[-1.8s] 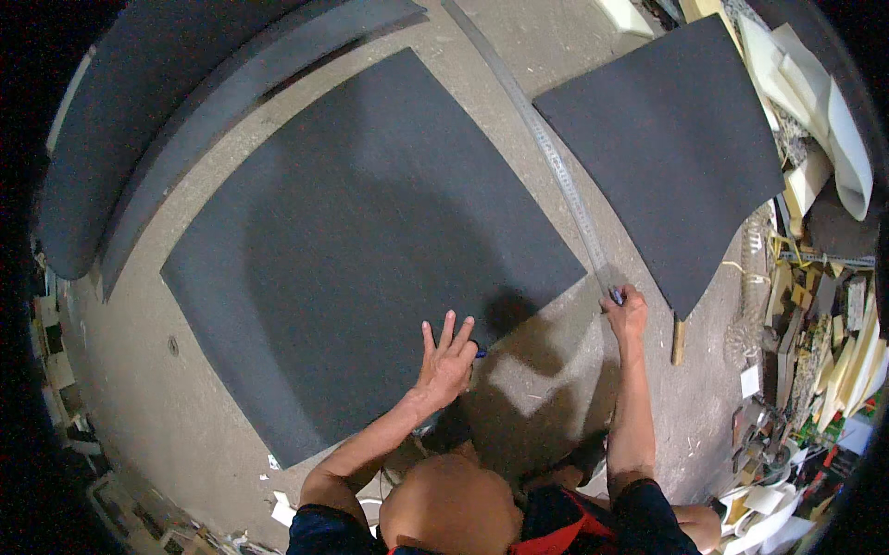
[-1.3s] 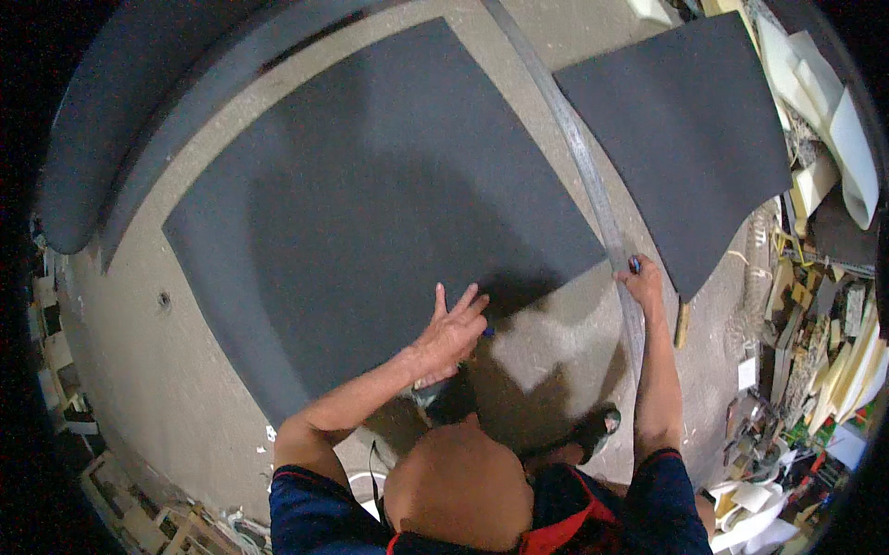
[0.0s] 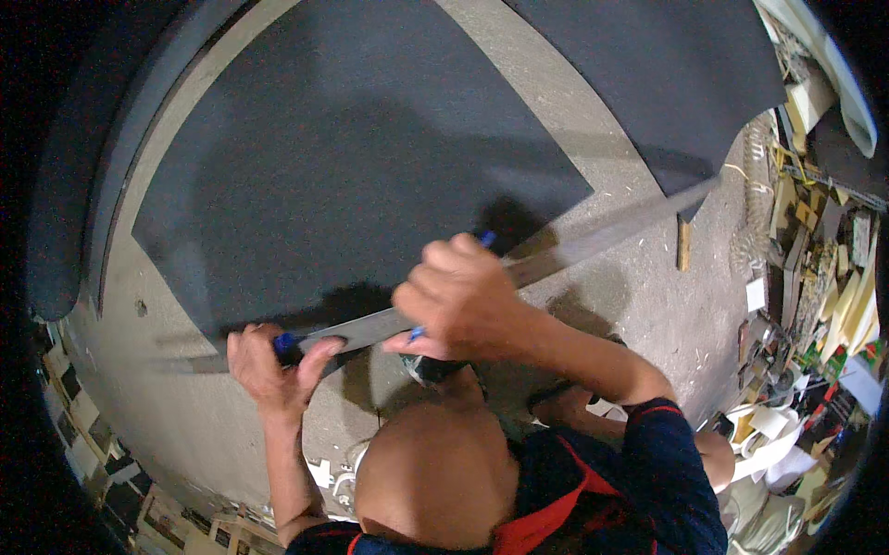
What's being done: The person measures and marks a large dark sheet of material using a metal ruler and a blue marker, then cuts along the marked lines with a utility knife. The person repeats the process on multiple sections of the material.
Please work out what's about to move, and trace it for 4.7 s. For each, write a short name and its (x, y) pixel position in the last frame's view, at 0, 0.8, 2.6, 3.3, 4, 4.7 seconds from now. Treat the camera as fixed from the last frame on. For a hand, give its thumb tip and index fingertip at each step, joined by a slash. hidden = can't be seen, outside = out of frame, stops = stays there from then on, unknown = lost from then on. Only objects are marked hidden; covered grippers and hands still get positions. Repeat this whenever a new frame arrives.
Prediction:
long metal ruler: (382, 325) (337, 256) (268, 290) (268, 293) (265, 290) (258, 294)
blue and grey marker pen: (451, 286) (392, 206) (570, 71) (553, 75) (513, 93) (470, 111)
small dark blue cap: (285, 344) (203, 381) (266, 326) (264, 330) (272, 313) (273, 313)
left hand: (333, 338)/(279, 333) (214, 375)/(197, 374) (272, 320)/(264, 330) (270, 324)/(264, 332) (279, 317)/(268, 320) (279, 317)/(269, 319)
right hand: (396, 347)/(419, 308) (347, 241)/(337, 225) (543, 81)/(548, 79) (540, 87)/(553, 79) (517, 100)/(500, 83) (476, 111)/(462, 96)

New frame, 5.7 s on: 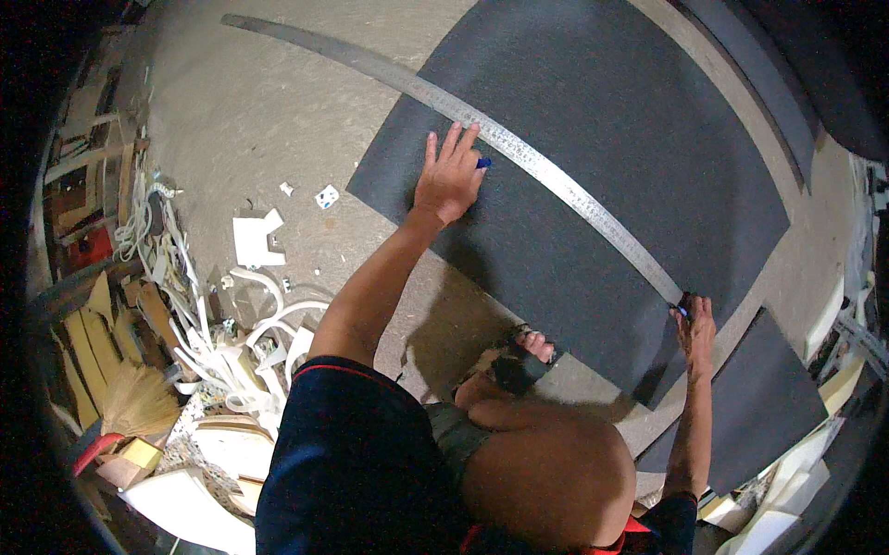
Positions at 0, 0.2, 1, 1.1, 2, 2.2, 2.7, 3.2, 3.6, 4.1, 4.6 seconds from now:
long metal ruler: (481, 126) (475, 126) (532, 163) (539, 166) stops
blue and grey marker pen: (681, 308) (678, 306) (683, 311) (682, 312) (643, 351) (612, 346) (621, 341) (621, 345) (624, 346) (628, 344) (634, 340)
small dark blue cap: (482, 162) (474, 161) (454, 143) (454, 142) (453, 141) (453, 139) (453, 141) (451, 140) (450, 141) (450, 142) (446, 147)
left hand: (480, 170)/(474, 158) (475, 167)/(470, 152) (461, 148)/(459, 123) (460, 147)/(458, 123) (462, 148)/(460, 118) (461, 147)/(459, 116) (460, 146)/(458, 116) (458, 146)/(456, 114) (455, 147)/(455, 116) (454, 149)/(454, 118) (455, 156)/(455, 124)
right hand: (680, 311)/(691, 298) (675, 310)/(687, 297) (668, 308)/(689, 300) (665, 310)/(693, 303) (638, 348)/(661, 344) (609, 348)/(636, 335) (618, 332)/(649, 341) (609, 334)/(649, 344) (611, 333)/(649, 342) (619, 336)/(646, 341) (625, 335)/(646, 339)

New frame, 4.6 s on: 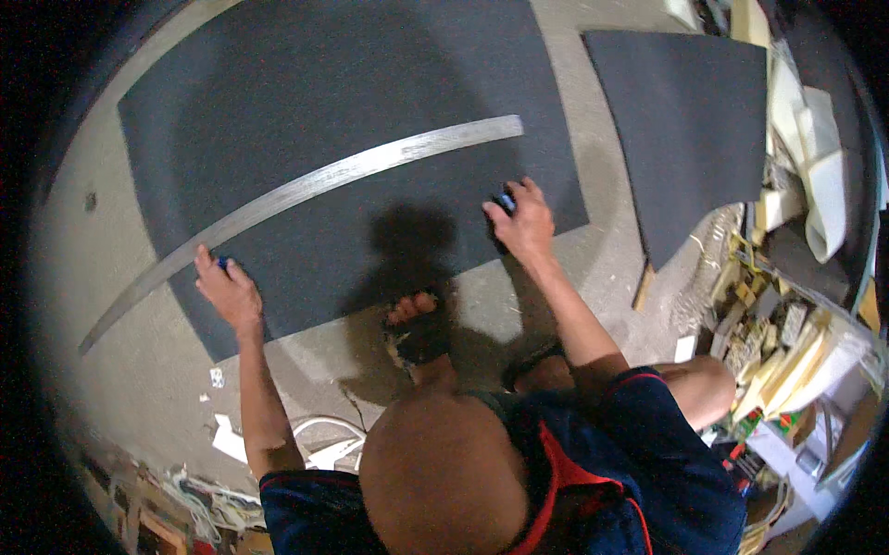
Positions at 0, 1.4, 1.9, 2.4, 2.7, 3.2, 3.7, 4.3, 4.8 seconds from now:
long metal ruler: (264, 207) (222, 230) (297, 190) (371, 166) (365, 171) (343, 173) (340, 172) (341, 174) (357, 192)
blue and grey marker pen: (506, 201) (474, 144) (490, 151) (557, 155) (549, 168) (574, 149) (545, 147) (547, 144) (587, 184)
small dark blue cap: (222, 262) (243, 249) (223, 260) (380, 163) (369, 167) (331, 159) (330, 158) (331, 156) (345, 165)
left hand: (233, 258)/(210, 243) (248, 253)/(238, 249) (235, 255)/(208, 242) (398, 172)/(379, 151) (391, 175)/(368, 153) (363, 175)/(330, 163) (360, 177)/(325, 170) (363, 178)/(327, 170) (374, 189)/(339, 178)
right hand: (492, 207)/(517, 187) (474, 148)/(473, 125) (487, 147)/(488, 138) (558, 143)/(548, 152) (542, 171)/(548, 170) (568, 146)/(559, 133) (535, 144)/(533, 132) (537, 142)/(533, 131) (578, 172)/(581, 158)

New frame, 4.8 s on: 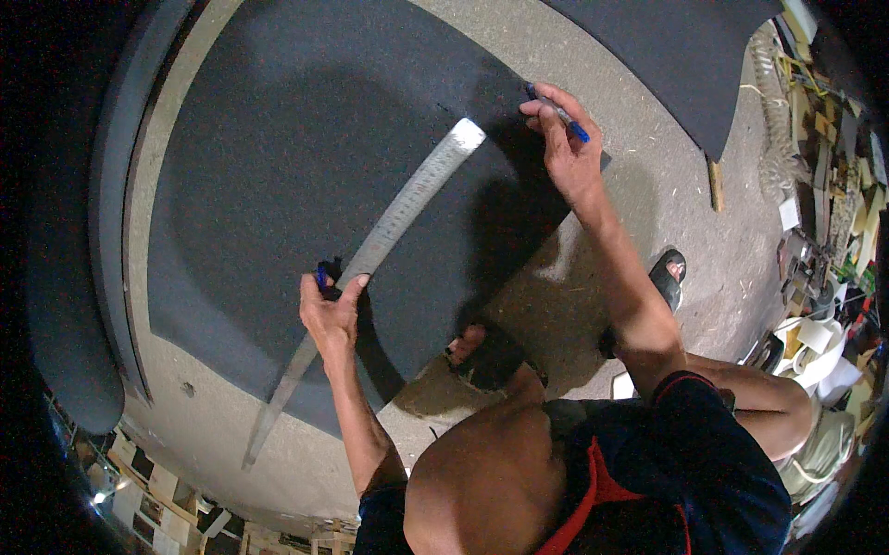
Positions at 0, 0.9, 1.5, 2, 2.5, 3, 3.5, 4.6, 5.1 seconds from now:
long metal ruler: (360, 268) (369, 225) (368, 226) (363, 235) (260, 197) (216, 124) (220, 134) stops
blue and grey marker pen: (560, 115) (522, 82) (518, 81) (520, 87) (351, 57) (316, 21) (329, 23) (340, 4) (336, 9)
small dark blue cap: (322, 276) (339, 214) (341, 220) (331, 235) (247, 214) (200, 135) (202, 146) (210, 140) (210, 141)
left hand: (360, 274)/(327, 288) (380, 202)/(351, 232) (377, 209)/(351, 236) (357, 230)/(336, 250) (255, 199)/(246, 227) (210, 122)/(198, 148) (210, 129)/(202, 158) (221, 128)/(208, 152) (221, 127)/(208, 153)
right hand: (538, 109)/(531, 88) (503, 86)/(512, 56) (504, 87)/(509, 57) (497, 97)/(508, 60) (352, 89)/(336, 51) (314, 53)/(304, 18) (319, 53)/(313, 14) (321, 11)/(322, 7) (320, 14)/(322, 9)

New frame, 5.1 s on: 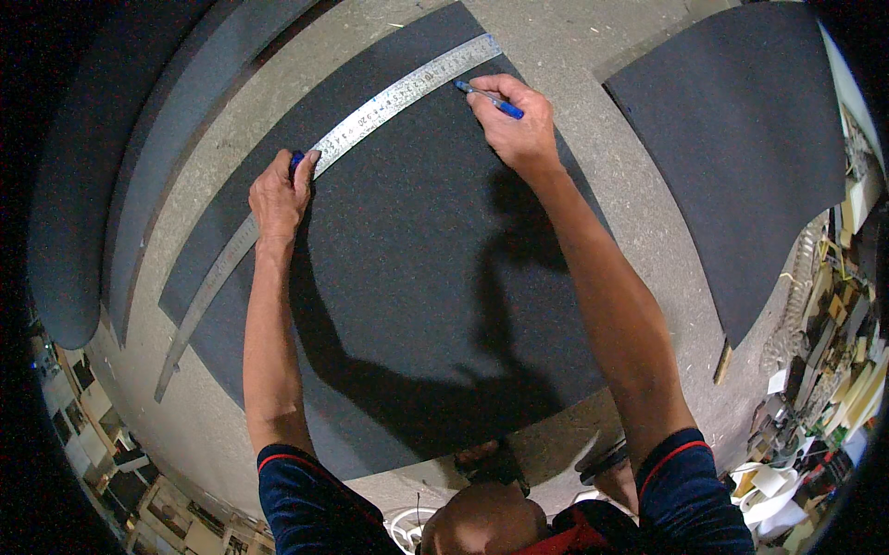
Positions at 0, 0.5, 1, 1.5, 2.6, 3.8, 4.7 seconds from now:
long metal ruler: (314, 161) (319, 155) (377, 283) (448, 363) stops
blue and grey marker pen: (489, 99) (562, 124) (634, 355) (624, 351) (620, 346) (622, 342) (613, 341)
small dark blue cap: (296, 161) (301, 155) (360, 279) (433, 360) (443, 362) stops
left hand: (314, 154)/(289, 172) (316, 149)/(293, 168) (374, 277)/(345, 291) (445, 357)/(424, 364) (455, 362)/(435, 369) stops
right hand: (472, 96)/(474, 88) (540, 120)/(539, 111) (626, 346)/(627, 335) (620, 344)/(620, 332) (614, 339)/(613, 328) (609, 339)/(611, 327) (602, 338)/(606, 324)

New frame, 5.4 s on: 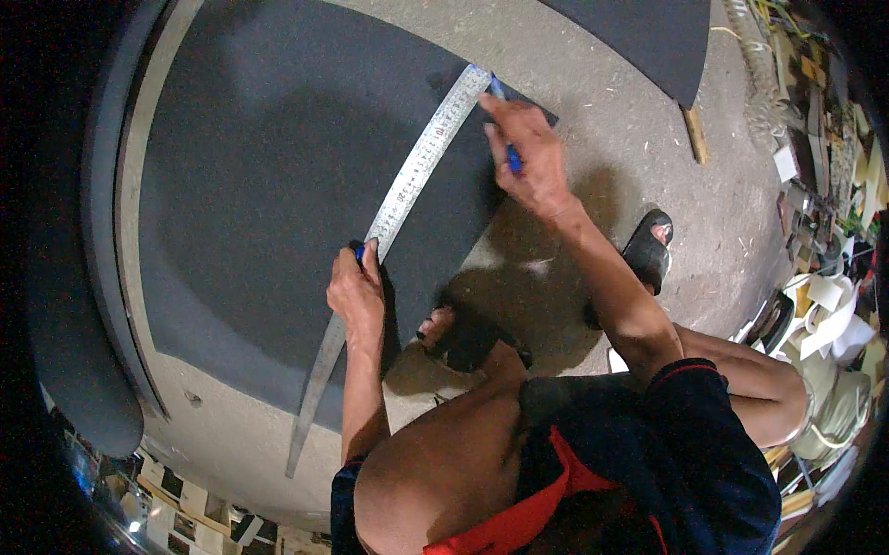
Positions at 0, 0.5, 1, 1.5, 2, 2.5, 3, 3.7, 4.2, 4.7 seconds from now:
blue and grey marker pen: (506, 128) (481, 125) (491, 77) (500, 76) (488, 53) (446, 60) (442, 69) (445, 71) (446, 73) (526, 108)
right hand: (488, 129)/(483, 100) (467, 141)/(460, 107) (476, 86)/(482, 55) (479, 81)/(487, 54) (461, 69)/(456, 51) (429, 86)/(432, 88) (425, 95)/(438, 98) (426, 96)/(435, 98) (429, 95)/(435, 97) (501, 103)/(501, 77)

